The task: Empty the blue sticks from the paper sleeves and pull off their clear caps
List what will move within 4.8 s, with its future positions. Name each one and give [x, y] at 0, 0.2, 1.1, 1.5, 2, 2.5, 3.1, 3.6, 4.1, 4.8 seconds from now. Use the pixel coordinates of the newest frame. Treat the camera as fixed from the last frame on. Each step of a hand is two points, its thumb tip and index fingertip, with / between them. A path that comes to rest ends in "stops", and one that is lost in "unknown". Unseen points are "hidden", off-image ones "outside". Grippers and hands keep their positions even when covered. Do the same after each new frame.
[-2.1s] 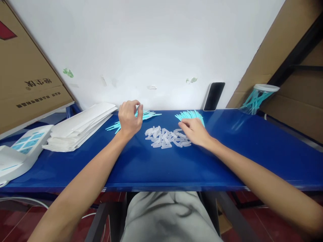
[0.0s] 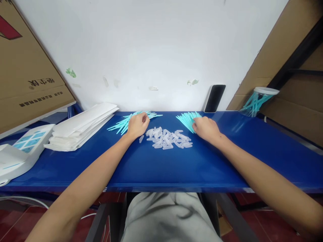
light blue plastic stick: hidden hidden [147, 110] [164, 119] [166, 126] [197, 114] hidden hidden hidden hidden
clear plastic cap: hidden hidden [151, 102] [154, 110] [141, 111] hidden hidden hidden hidden hidden
clear plastic cap: hidden hidden hidden hidden hidden hidden hidden hidden [165, 118] [154, 118]
left hand: [147, 119]/[146, 123] [141, 120]/[141, 118] [148, 111]/[148, 110] [164, 115]/[161, 116] [138, 106]/[145, 112] [155, 125]/[156, 128] [145, 122]/[145, 119] [143, 118]/[144, 119] [171, 126]/[171, 126] [156, 115]/[153, 124]
right hand: [196, 124]/[197, 127] [194, 124]/[196, 129] [179, 126]/[182, 134] [173, 128]/[174, 135] [174, 129]/[178, 137] [202, 117]/[201, 122] [196, 124]/[197, 128] [181, 129]/[179, 134] [174, 129]/[174, 132] [177, 130]/[168, 121]

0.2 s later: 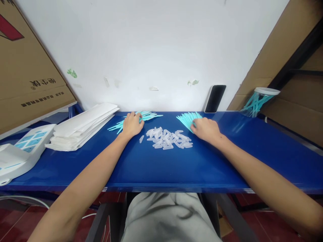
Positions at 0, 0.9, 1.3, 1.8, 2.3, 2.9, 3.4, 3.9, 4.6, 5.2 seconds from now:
light blue plastic stick: hidden [148, 110] [165, 119] [166, 126] [198, 114] hidden hidden hidden hidden hidden
clear plastic cap: hidden [152, 102] [154, 111] [141, 111] hidden hidden hidden hidden hidden hidden
light blue plastic stick: hidden hidden hidden hidden hidden hidden hidden [173, 124] [169, 124] [197, 116]
clear plastic cap: hidden hidden hidden hidden hidden hidden hidden [166, 119] [155, 118] hidden
left hand: [142, 120]/[142, 118] [149, 111]/[148, 110] [164, 115]/[161, 116] [139, 106]/[145, 112] [156, 125]/[156, 128] [145, 122]/[146, 119] [143, 118]/[144, 119] [172, 126]/[171, 126] [156, 115]/[153, 124] [147, 123]/[144, 129]
right hand: [194, 125]/[197, 129] [179, 127]/[182, 134] [174, 128]/[175, 135] [175, 129]/[179, 137] [202, 117]/[202, 122] [197, 124]/[197, 128] [181, 129]/[180, 135] [174, 129]/[175, 132] [177, 130]/[168, 121] [200, 119]/[197, 113]

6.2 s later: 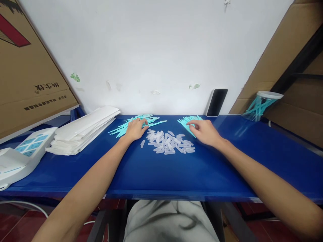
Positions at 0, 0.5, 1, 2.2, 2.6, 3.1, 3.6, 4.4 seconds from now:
light blue plastic stick: hidden hidden [192, 123] [181, 122] [200, 121] hidden hidden hidden
left hand: [148, 126]/[147, 125] [146, 124]/[145, 126] [174, 133]/[173, 134] unknown
right hand: [191, 126]/[186, 126] [184, 134]/[178, 135] [177, 131]/[183, 142] [185, 124]/[191, 133] [202, 121]/[202, 128] [202, 125]/[203, 130] [194, 124]/[199, 133] [176, 135]/[173, 121]

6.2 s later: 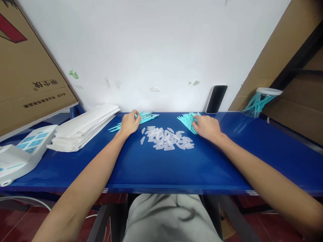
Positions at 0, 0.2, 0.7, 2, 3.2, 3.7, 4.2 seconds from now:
light blue plastic stick: hidden hidden hidden [134, 106] [201, 109] [201, 117] hidden
clear plastic cap: hidden hidden hidden [138, 101] [147, 124] hidden hidden
left hand: [139, 116]/[139, 119] [140, 120]/[142, 118] [140, 119]/[141, 119] [136, 106]/[136, 107] [150, 121]/[146, 127] [140, 121]/[137, 119] [139, 117]/[138, 118]
right hand: [196, 122]/[194, 119] [194, 123]/[194, 123] [190, 123]/[195, 123] [185, 126]/[180, 125] [204, 113]/[201, 114] [203, 118]/[202, 121] [196, 121]/[195, 118]

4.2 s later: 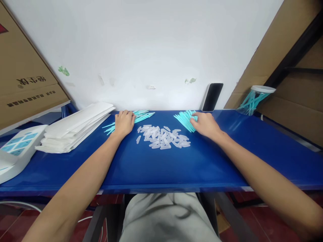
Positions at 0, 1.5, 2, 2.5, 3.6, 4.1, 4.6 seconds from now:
light blue plastic stick: hidden [172, 120] [189, 118] hidden hidden hidden hidden
light blue plastic stick: hidden hidden hidden hidden [164, 125] [166, 126] [194, 117]
clear plastic cap: hidden hidden hidden hidden [150, 113] [140, 114] hidden
left hand: [135, 116]/[134, 117] [136, 113]/[133, 119] [139, 118]/[140, 120] [140, 119]/[139, 121] [154, 112]/[151, 122] [142, 111]/[139, 119] [148, 123]/[147, 124]
right hand: [192, 119]/[191, 117] [177, 126]/[170, 121] [188, 123]/[190, 125] [187, 123]/[188, 121] [168, 129]/[159, 120] [174, 131]/[165, 123] [197, 119]/[195, 116]

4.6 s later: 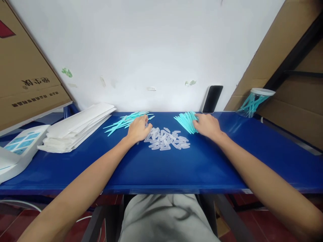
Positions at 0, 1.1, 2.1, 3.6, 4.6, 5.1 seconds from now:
light blue plastic stick: hidden hidden hidden [143, 115] [169, 134] [180, 121]
clear plastic cap: hidden hidden hidden [153, 107] [156, 122] [136, 115]
left hand: [149, 124]/[147, 125] [136, 118]/[136, 116] [138, 121]/[137, 119] [144, 114]/[145, 115] [161, 120]/[155, 129] [139, 113]/[135, 120]
right hand: [197, 120]/[196, 117] [191, 123]/[193, 120] [193, 122]/[193, 118] [174, 135]/[169, 135] [170, 137]/[163, 129] [182, 126]/[177, 120]

